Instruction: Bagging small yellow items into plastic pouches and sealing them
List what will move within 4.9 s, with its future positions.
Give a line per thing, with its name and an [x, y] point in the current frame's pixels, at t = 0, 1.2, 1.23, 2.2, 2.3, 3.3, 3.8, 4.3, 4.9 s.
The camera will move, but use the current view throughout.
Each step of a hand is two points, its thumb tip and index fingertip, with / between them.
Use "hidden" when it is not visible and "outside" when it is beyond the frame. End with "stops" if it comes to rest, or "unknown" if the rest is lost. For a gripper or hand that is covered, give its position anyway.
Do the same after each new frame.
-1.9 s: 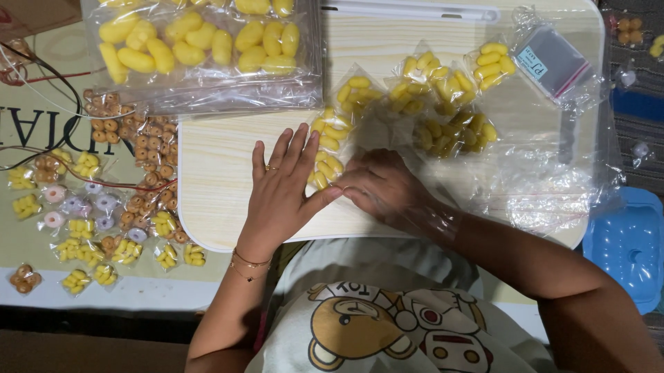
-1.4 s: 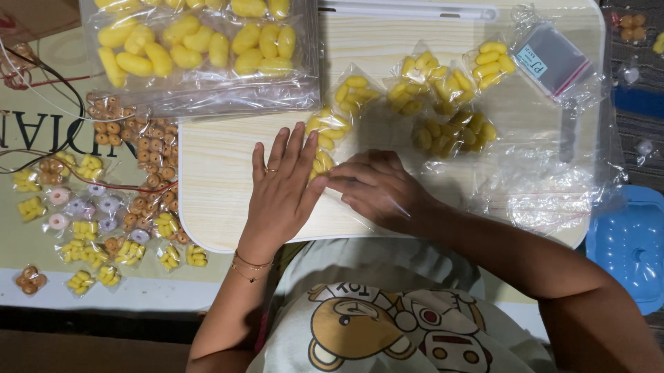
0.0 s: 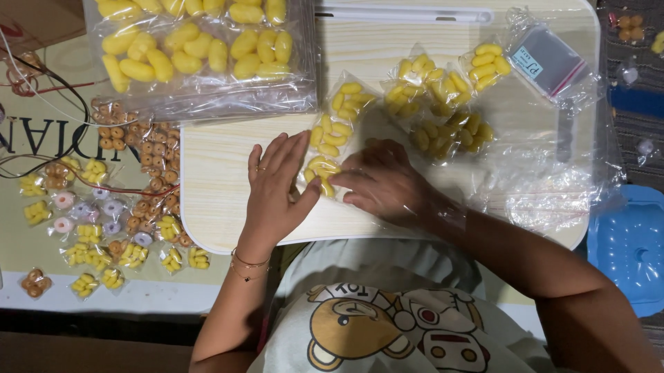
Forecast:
large clear plastic bag: [382, 166] [383, 166] [383, 166] [374, 162] [374, 162] [400, 170] [396, 170] [388, 154] [388, 154]
small pouch of yellow pieces: [322, 174] [320, 171] [321, 171] hidden hidden hidden [315, 139] stops
left hand: [320, 185]/[307, 135] [335, 197]/[319, 139] [335, 198]/[319, 139] [353, 160]/[359, 121] [355, 161]/[362, 122] [377, 175]/[387, 144] [359, 204]/[360, 185] [364, 208]/[357, 168] [362, 205]/[356, 165]
right hand: [343, 200]/[335, 179] [350, 197]/[338, 169] [352, 196]/[339, 166] [357, 169]/[355, 125] [359, 172]/[357, 127] [485, 204]/[486, 199] [484, 166]/[483, 163] [454, 113]/[452, 96] [477, 85]/[487, 80]

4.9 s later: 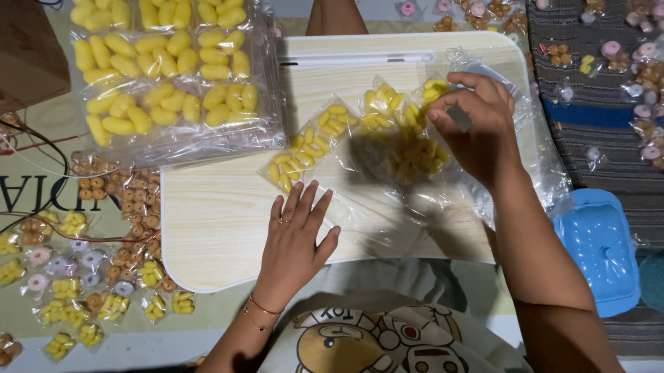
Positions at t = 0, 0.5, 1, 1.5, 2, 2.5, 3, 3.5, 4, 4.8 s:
small pouch of yellow pieces: [414, 116] [426, 116] [449, 72] [448, 95] [374, 172] [363, 178] [359, 179] [368, 164] [357, 157] [358, 155]
small pouch of yellow pieces: [406, 161] [406, 161] [406, 161] [406, 161] [406, 161] [406, 161] [406, 161] [406, 161] [406, 161] [418, 114]
small pouch of yellow pieces: [376, 122] [410, 118] [452, 112] [452, 118] stops
left hand: [339, 229]/[330, 192] [336, 228]/[330, 194] [337, 228]/[331, 193] [344, 231]/[339, 196] [370, 173]/[369, 157] [357, 167]/[362, 158] [346, 161]/[349, 149] [359, 177]/[357, 167] [353, 171]/[349, 164] [355, 171]/[349, 157]
right hand: [428, 115]/[436, 109] [414, 114]/[415, 113] [484, 80]/[483, 79] [482, 90]/[478, 84] [391, 165]/[389, 144] [385, 167]/[387, 165] [374, 190]/[378, 176] [382, 179]/[385, 167] [432, 155]/[425, 143] [443, 115]/[442, 110]

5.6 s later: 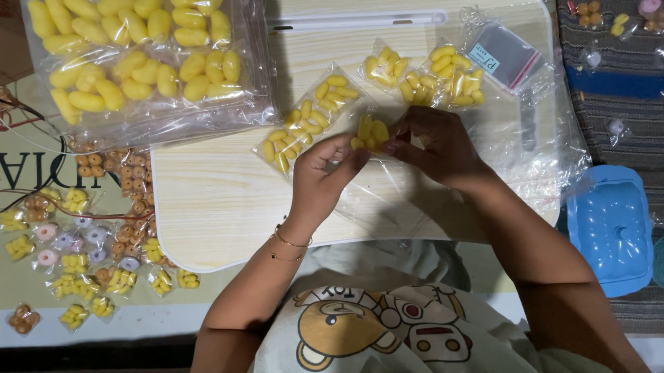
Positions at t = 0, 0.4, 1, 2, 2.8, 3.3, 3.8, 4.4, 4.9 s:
small pouch of yellow pieces: [370, 134] [376, 142] [376, 143] [400, 114] [484, 121] [417, 198] [389, 191] [375, 172] [352, 176]
left hand: [367, 152]/[363, 151] [373, 161]/[364, 158] [375, 162]/[364, 147] [380, 182]/[377, 172] [381, 170]/[381, 164] [383, 167]/[382, 159] [384, 168]/[381, 158] [344, 149]/[350, 121] [346, 157]/[346, 120]
right hand: [386, 147]/[389, 141] [385, 153]/[395, 145] [387, 155]/[389, 137] [420, 110]/[423, 98] [514, 114]/[539, 103] [447, 208]/[445, 195] [390, 221]/[395, 213] [376, 222]/[368, 205] [355, 222]/[347, 198]

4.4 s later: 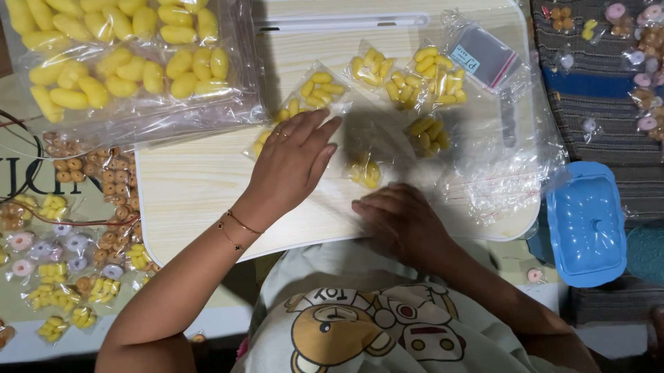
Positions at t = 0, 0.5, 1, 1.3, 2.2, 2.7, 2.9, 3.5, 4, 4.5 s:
small pouch of yellow pieces: [365, 172] [342, 176] [345, 133] [347, 126] [346, 117] [346, 114] [344, 113] stops
left hand: [334, 149]/[339, 122] [336, 158]/[335, 121] [338, 159]/[335, 119] [336, 160]/[334, 119] [337, 161]/[334, 120] [336, 161]/[333, 122] [336, 161]/[328, 132] [336, 158]/[330, 132] [337, 162]/[335, 138] [335, 161]/[336, 137]
right hand: [367, 222]/[358, 204] [346, 222]/[337, 198] [339, 195]/[335, 156] [335, 188]/[339, 149] [337, 184]/[344, 145] [330, 183]/[337, 151] [330, 187]/[336, 151] [450, 198]/[433, 180] [411, 59]/[408, 39] [368, 66]/[365, 41]

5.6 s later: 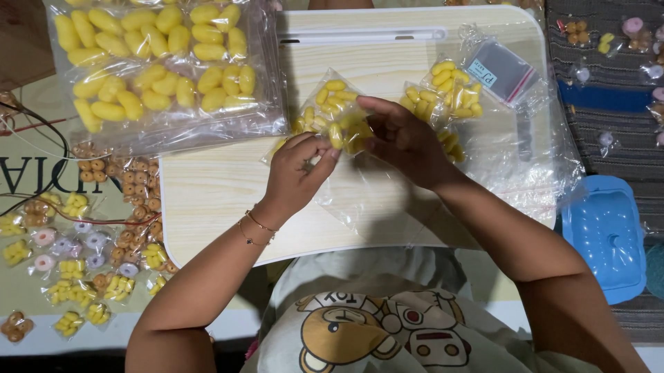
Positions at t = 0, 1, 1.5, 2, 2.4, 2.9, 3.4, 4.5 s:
small pouch of yellow pieces: [350, 133] [347, 145] [348, 152] [351, 156] [351, 158] [347, 151] [355, 141] [351, 149]
left hand: [335, 150]/[333, 155] [337, 150]/[337, 131] [346, 158]/[343, 144] [333, 141]/[345, 139] [330, 142]/[344, 134] [346, 155]/[345, 143] [361, 178]/[345, 123] [338, 147]/[345, 130]
right hand: [368, 142]/[360, 99] [356, 149]/[355, 125] [351, 157]/[352, 146] [363, 141]/[358, 137] [370, 138]/[361, 138] [365, 148]/[359, 134] [368, 144]/[368, 125] [363, 142]/[366, 133]

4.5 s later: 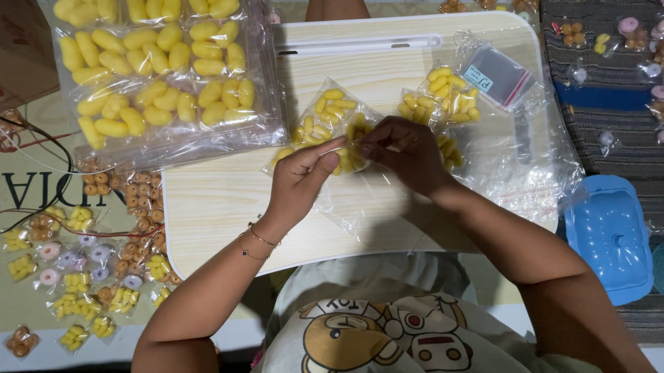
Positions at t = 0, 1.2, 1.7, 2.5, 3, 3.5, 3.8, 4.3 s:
small pouch of yellow pieces: [349, 157] [350, 160] [349, 160] [349, 159] [348, 159] [421, 154] [483, 158] [453, 180]
left hand: [336, 156]/[342, 139] [331, 157]/[341, 142] [331, 156]/[341, 141] [331, 157]/[341, 142] [331, 156]/[341, 141] [360, 194]/[366, 173] [394, 232]/[406, 203] [405, 231]/[406, 192]
right hand: [361, 150]/[364, 141] [363, 146]/[364, 138] [363, 146]/[364, 138] [363, 147]/[364, 137] [363, 146]/[364, 137] [446, 144]/[452, 135] [532, 147]/[540, 153] [484, 162]/[487, 159]

